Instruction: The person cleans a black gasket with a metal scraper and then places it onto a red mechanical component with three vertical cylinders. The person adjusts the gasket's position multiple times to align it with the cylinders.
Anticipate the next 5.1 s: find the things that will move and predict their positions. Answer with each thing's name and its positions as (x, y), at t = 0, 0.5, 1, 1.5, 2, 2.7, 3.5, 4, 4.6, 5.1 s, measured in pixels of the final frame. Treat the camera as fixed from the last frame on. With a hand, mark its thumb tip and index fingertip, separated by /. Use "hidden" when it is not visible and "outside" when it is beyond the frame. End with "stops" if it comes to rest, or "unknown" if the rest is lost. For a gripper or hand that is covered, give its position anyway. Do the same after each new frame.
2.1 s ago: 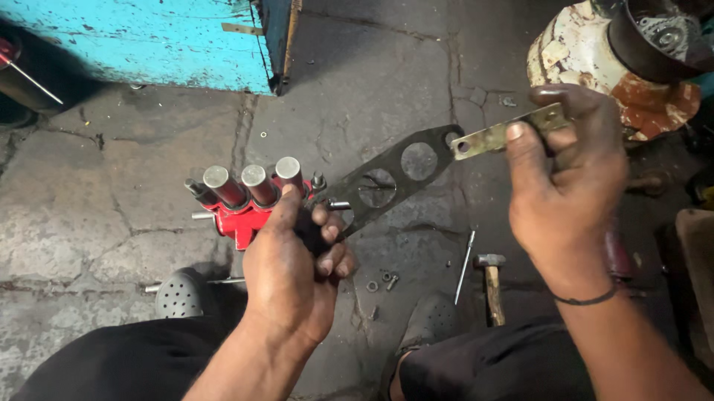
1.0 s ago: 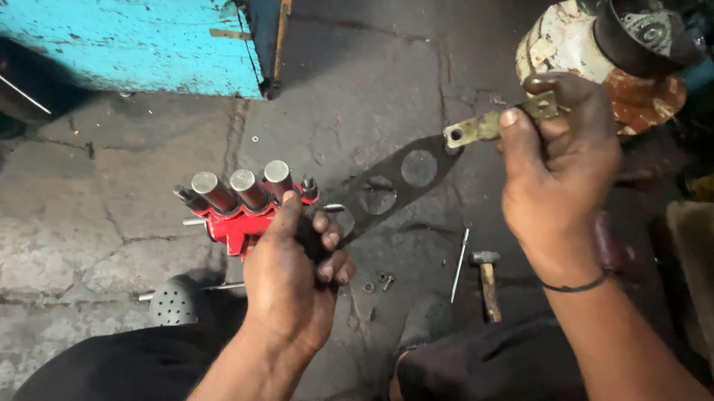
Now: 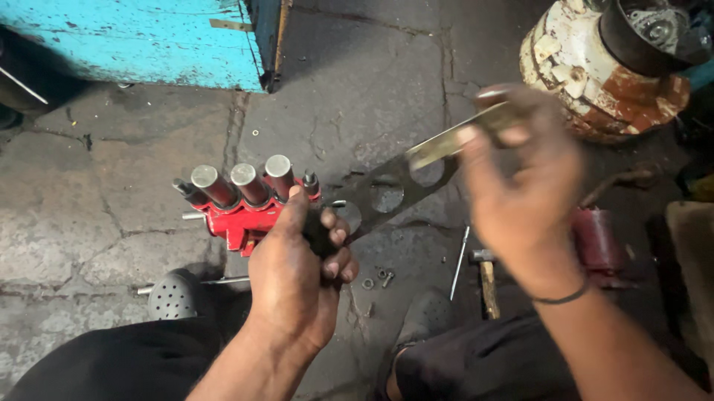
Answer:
black gasket with three large holes: (386, 194) (402, 175) (428, 221) (409, 233) (356, 232) (334, 216) (327, 213) (346, 221) (356, 228) (357, 230)
flat brass-colored metal scraper: (463, 136) (449, 156) (434, 190) (444, 168) (417, 193) (402, 221) (388, 233) (378, 238) (368, 253) (368, 255)
left hand: (293, 190)/(325, 223) (332, 189)/(362, 219) (413, 259)/(407, 248) (377, 214)/(402, 233) (321, 187)/(346, 224) (293, 173)/(320, 207) (281, 178)/(335, 192) (308, 169)/(353, 194) (325, 184)/(374, 186) (330, 187)/(372, 196)
right hand: (472, 129)/(491, 106) (461, 147)/(461, 142) (450, 170)/(435, 151) (461, 158)/(463, 145) (417, 205)/(424, 156) (399, 236)/(403, 189) (383, 244)/(393, 198) (378, 249)/(383, 208) (373, 261)/(373, 234) (370, 260)/(371, 237)

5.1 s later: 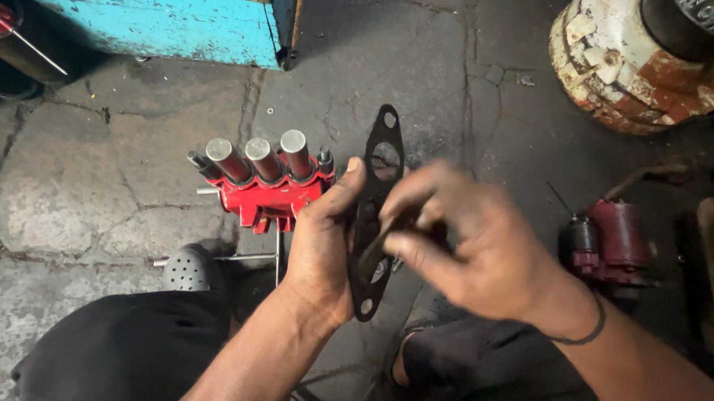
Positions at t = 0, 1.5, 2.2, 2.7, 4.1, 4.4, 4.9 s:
black gasket with three large holes: (376, 211) (348, 194) (351, 198) (346, 191) (338, 188) (333, 188) (329, 191)
flat brass-colored metal scraper: (389, 235) (403, 231) (401, 241) (407, 231) (409, 244) (415, 260) (407, 269)
left hand: (350, 164)/(393, 176) (303, 149)/(357, 149) (308, 150)/(363, 154) (299, 146)/(357, 150) (292, 145)/(344, 144) (283, 142)/(329, 150) (278, 137)/(326, 151)
right hand: (391, 241)/(395, 217) (402, 237)/(404, 208) (407, 249)/(405, 215) (407, 238)/(414, 196) (408, 239)/(407, 216) (417, 267)/(413, 239) (424, 277)/(415, 253)

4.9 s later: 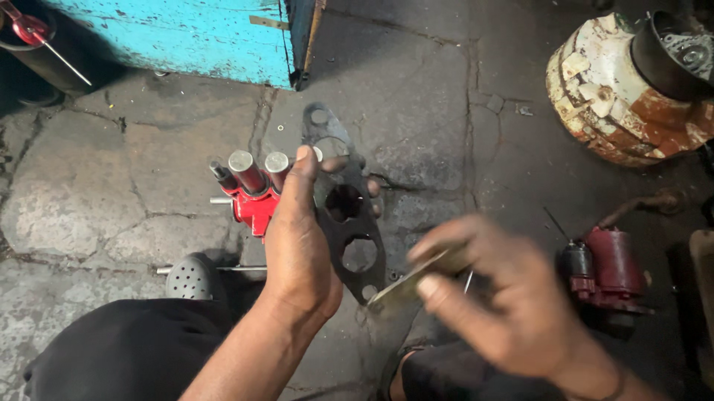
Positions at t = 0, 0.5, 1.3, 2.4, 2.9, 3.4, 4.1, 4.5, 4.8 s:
black gasket with three large holes: (344, 203) (340, 226) (363, 238) (362, 238) (357, 241) (361, 243) (348, 225) (357, 231) (357, 234)
flat brass-colored metal scraper: (416, 280) (473, 217) (484, 224) (476, 186) (472, 184) (452, 192) (393, 290) (405, 271) (406, 235)
left hand: (299, 151)/(342, 165) (327, 155)/(384, 175) (299, 151)/(418, 181) (303, 153)/(411, 187) (309, 171)/(375, 197) (319, 173)/(377, 195) (316, 162)/(350, 181) (319, 163)/(367, 189) (319, 164)/(367, 187)
right hand: (432, 287)/(424, 264) (489, 220)/(497, 207) (495, 218)/(476, 206) (457, 193)/(456, 184) (466, 193)/(467, 172) (450, 211)/(448, 181) (382, 307)/(384, 286) (406, 264)/(401, 267) (406, 245)/(398, 229)

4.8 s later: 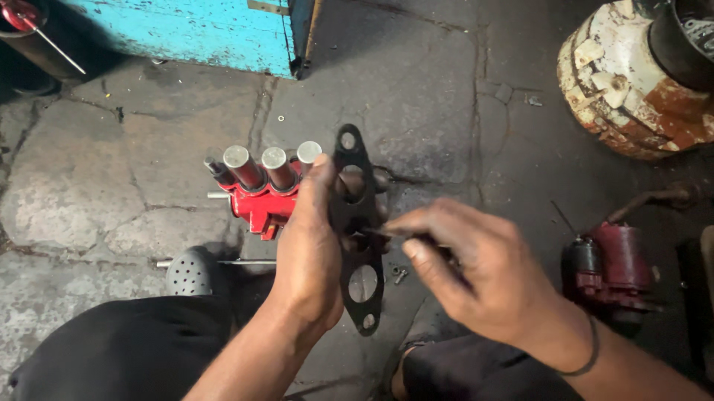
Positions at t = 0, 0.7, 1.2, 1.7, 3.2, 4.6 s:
black gasket with three large holes: (358, 232) (373, 234) (375, 237) (375, 247) (387, 263) (392, 268)
flat brass-colored metal scraper: (408, 235) (423, 195) (430, 207) (441, 182) (479, 169) (478, 158)
left hand: (319, 159)/(369, 184) (358, 167)/(381, 195) (378, 179)/(396, 201) (347, 167)/(396, 207) (369, 181)/(409, 223) (376, 181)/(425, 230)
right hand: (409, 245)/(400, 229) (424, 208)/(419, 190) (431, 212)/(428, 210) (448, 190)/(440, 180) (498, 159)/(503, 129) (488, 157)/(498, 137)

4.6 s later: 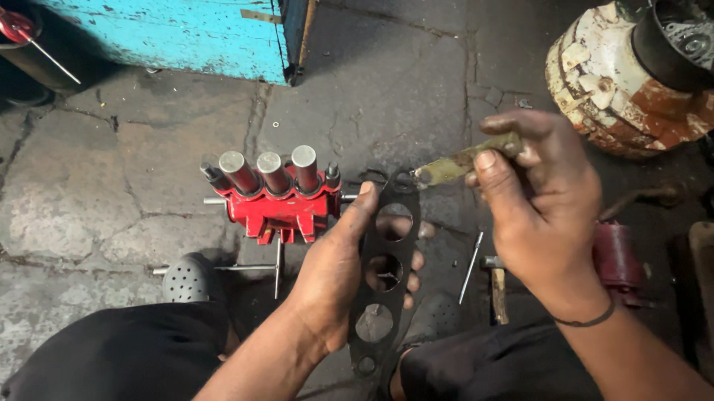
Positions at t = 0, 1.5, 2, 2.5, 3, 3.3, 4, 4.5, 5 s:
black gasket with three large holes: (384, 272) (354, 264) (361, 252) (255, 166) (201, 112) (181, 133) (207, 134) (263, 156) (279, 156)
flat brass-colored metal scraper: (466, 162) (470, 169) (458, 170) (380, 210) stops
left hand: (366, 186)/(416, 234) (320, 159)/(372, 195) (294, 164)/(405, 191) (151, 72)/(286, 104) (234, 143)/(201, 122) (213, 164)/(180, 140) (237, 168)/(210, 134) (310, 183)/(289, 129) (196, 150)/(194, 161)
right hand: (474, 161)/(483, 141) (486, 171)/(481, 161) (469, 166)/(463, 161) (467, 180)/(480, 186) (348, 201)/(371, 176) (328, 195)/(363, 177) (334, 195)/(352, 177) (343, 141)/(343, 157) (355, 145)/(354, 155)

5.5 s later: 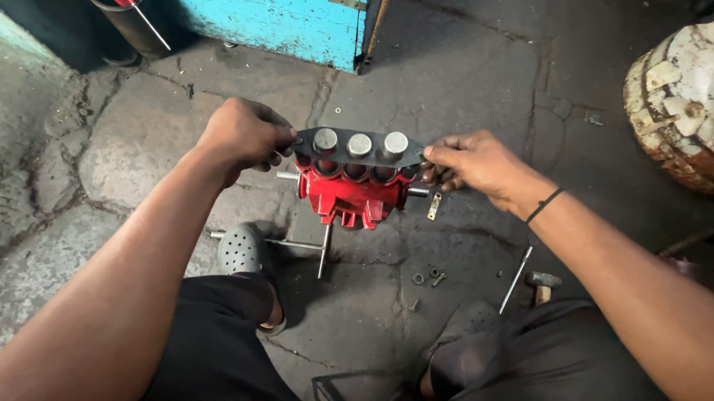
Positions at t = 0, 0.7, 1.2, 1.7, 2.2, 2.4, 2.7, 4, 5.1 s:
black gasket with three large holes: (358, 148) (358, 157) (359, 158) (355, 158) (358, 157) (358, 156) (358, 156) (368, 131) (429, 119)
left hand: (290, 133)/(288, 140) (288, 139)/(293, 147) (292, 142)/(295, 142) (301, 165)/(300, 138) (302, 163)/(301, 137) (298, 162)/(300, 135) (300, 161)/(301, 136) (302, 143)/(304, 109) (305, 158)/(291, 144)
right hand: (429, 152)/(426, 165) (427, 165)/(423, 175) (422, 165)/(422, 173) (414, 175)/(418, 152) (418, 174)/(423, 150) (417, 173)/(420, 149) (415, 174)/(420, 144) (417, 164)/(427, 120) (439, 152)/(452, 158)

